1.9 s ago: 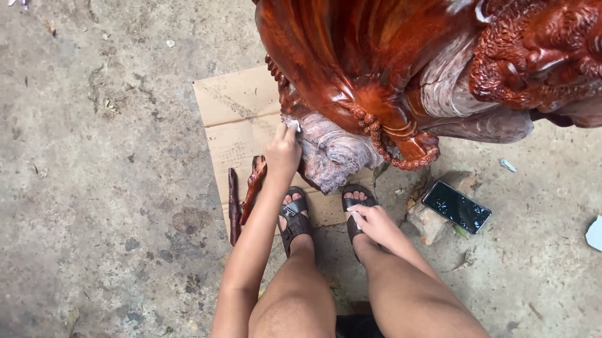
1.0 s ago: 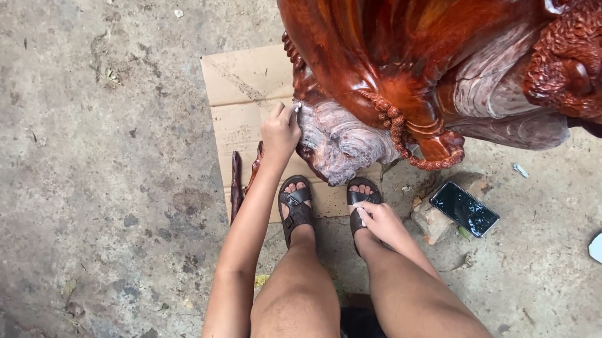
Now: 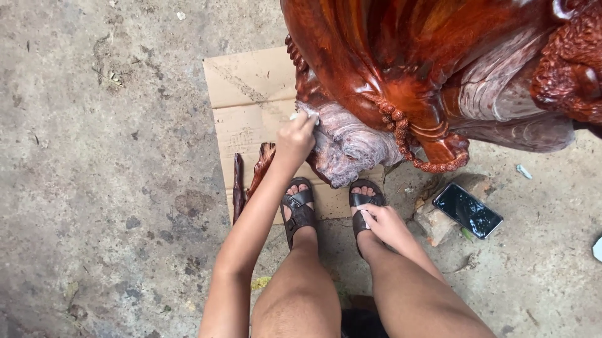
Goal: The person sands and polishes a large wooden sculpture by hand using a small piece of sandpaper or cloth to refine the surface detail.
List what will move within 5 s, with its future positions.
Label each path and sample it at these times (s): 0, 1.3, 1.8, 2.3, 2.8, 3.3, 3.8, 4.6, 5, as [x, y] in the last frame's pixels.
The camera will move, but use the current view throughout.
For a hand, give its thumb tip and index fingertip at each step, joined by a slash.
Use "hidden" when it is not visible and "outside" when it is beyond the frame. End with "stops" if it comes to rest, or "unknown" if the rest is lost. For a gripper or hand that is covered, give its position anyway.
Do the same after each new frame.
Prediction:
small folded piece of sandpaper: [313, 119] [312, 128] [308, 143] [304, 150] [303, 152] [299, 158] [305, 143] [303, 162] [295, 155]
left hand: [305, 123]/[317, 117] [303, 138]/[311, 128] [310, 146]/[313, 147] [305, 153]/[308, 148] [306, 154]/[308, 154] [303, 161]/[306, 155] [307, 146]/[308, 143] [306, 163]/[308, 163] [298, 157]/[300, 156]

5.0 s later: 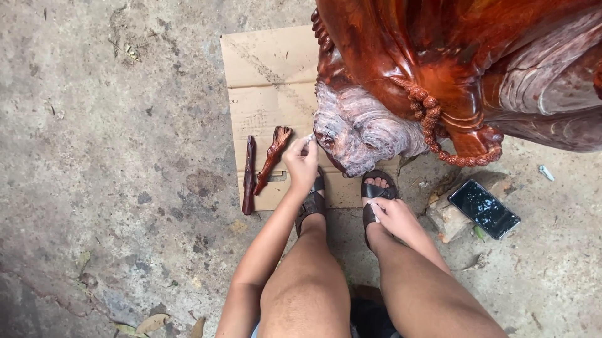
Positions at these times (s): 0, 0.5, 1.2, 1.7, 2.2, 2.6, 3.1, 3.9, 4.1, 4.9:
small folded piece of sandpaper: [309, 138] [304, 143] [306, 131] [307, 116] [310, 129] [310, 137] [309, 131] [313, 137] [319, 144] [322, 146]
left hand: [313, 140]/[315, 139] [307, 145]/[309, 141] [308, 130]/[311, 126] [308, 118]/[313, 115] [313, 130]/[316, 129] [313, 141]/[318, 138] [311, 133]/[315, 127] [312, 144]/[316, 132] [317, 147]/[321, 138] [318, 151]/[322, 144]

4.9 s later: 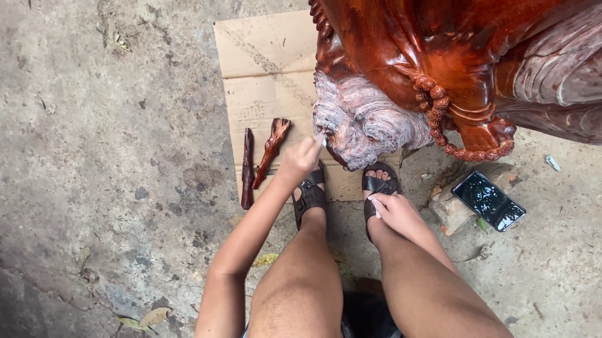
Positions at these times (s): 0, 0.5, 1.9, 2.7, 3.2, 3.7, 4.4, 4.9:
small folded piece of sandpaper: [323, 140] [332, 141] [336, 128] [335, 130] [340, 143] [344, 152] stops
left hand: [318, 145]/[322, 138] [329, 146]/[335, 138] [336, 132]/[337, 126] [333, 134]/[335, 125] [341, 147]/[344, 144] [349, 151]/[347, 154] [346, 153]/[346, 159] [350, 157]/[348, 161]

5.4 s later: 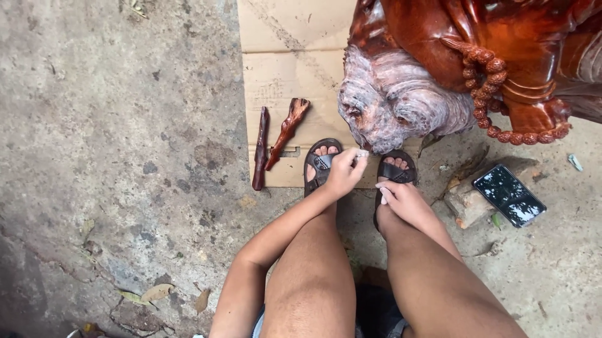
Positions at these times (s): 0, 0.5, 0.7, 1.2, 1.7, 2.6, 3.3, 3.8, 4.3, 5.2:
small folded piece of sandpaper: [362, 153] [347, 129] [327, 114] [327, 116] [334, 126] [361, 152] [352, 151] [366, 159] [371, 167] [427, 142]
left hand: [367, 156]/[367, 157] [352, 127]/[351, 133] [330, 111]/[334, 117] [328, 113]/[331, 118] [336, 123]/[338, 131] [366, 155]/[364, 156] [357, 154]/[357, 152] [368, 165]/[369, 164] [367, 170]/[370, 162] [340, 180]/[351, 173]
right hand: [385, 193]/[378, 188] [385, 192]/[378, 189] [384, 193]/[377, 190] [382, 192]/[376, 191] [382, 194]/[377, 195] [384, 194]/[377, 192] [383, 194]/[376, 190] [382, 192]/[374, 187] [364, 186]/[375, 157] [419, 128]/[423, 139]

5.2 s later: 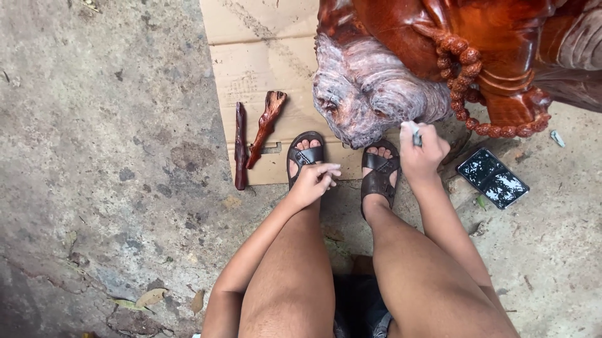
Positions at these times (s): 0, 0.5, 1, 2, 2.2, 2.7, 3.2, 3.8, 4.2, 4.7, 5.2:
small folded piece of sandpaper: [414, 132] [404, 141] [412, 144] [410, 113] [406, 121] [385, 148] [342, 140] [350, 147] [343, 141] [349, 153] [345, 168]
left hand: [328, 175]/[339, 167] [329, 178]/[340, 171] [330, 178]/[341, 172] [329, 174]/[341, 169] [329, 173]/[341, 168] [327, 174]/[339, 168] [326, 174]/[337, 168] [330, 173]/[340, 167] [329, 172]/[340, 165] [334, 166]/[339, 158] [343, 175]/[343, 169]
right hand: [405, 118]/[409, 130] [398, 130]/[405, 139] [404, 131]/[410, 142] [402, 100]/[408, 111] [405, 111]/[407, 118] [380, 148]/[384, 149] [344, 137]/[352, 145] [339, 137]/[358, 152] [338, 134]/[351, 146] [350, 147]/[359, 159] [345, 167]/[349, 170]

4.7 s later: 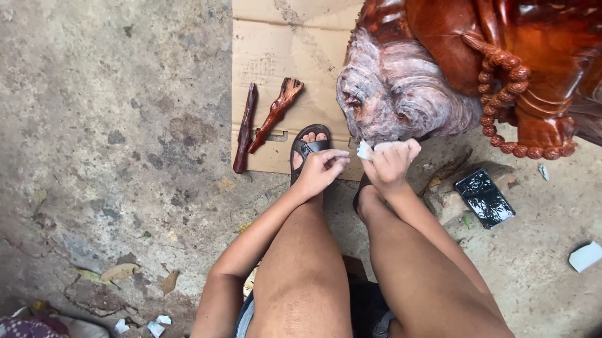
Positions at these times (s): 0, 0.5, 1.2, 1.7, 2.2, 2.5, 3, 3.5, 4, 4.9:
small folded piece of sandpaper: [364, 150] [354, 166] [364, 141] [366, 141] [359, 141] [349, 136] [362, 149] [358, 141] [361, 140] [355, 140]
left hand: [342, 163]/[347, 155] [351, 173]/[350, 167] [363, 141]/[367, 137] [364, 145]/[372, 137] [358, 144]/[364, 139] [351, 139]/[352, 137] [364, 151]/[365, 150] [363, 144]/[360, 145] [366, 143]/[360, 146] [357, 145]/[353, 143]
right hand: [367, 145]/[372, 158] [356, 164]/[358, 168] [395, 168]/[395, 161] stops

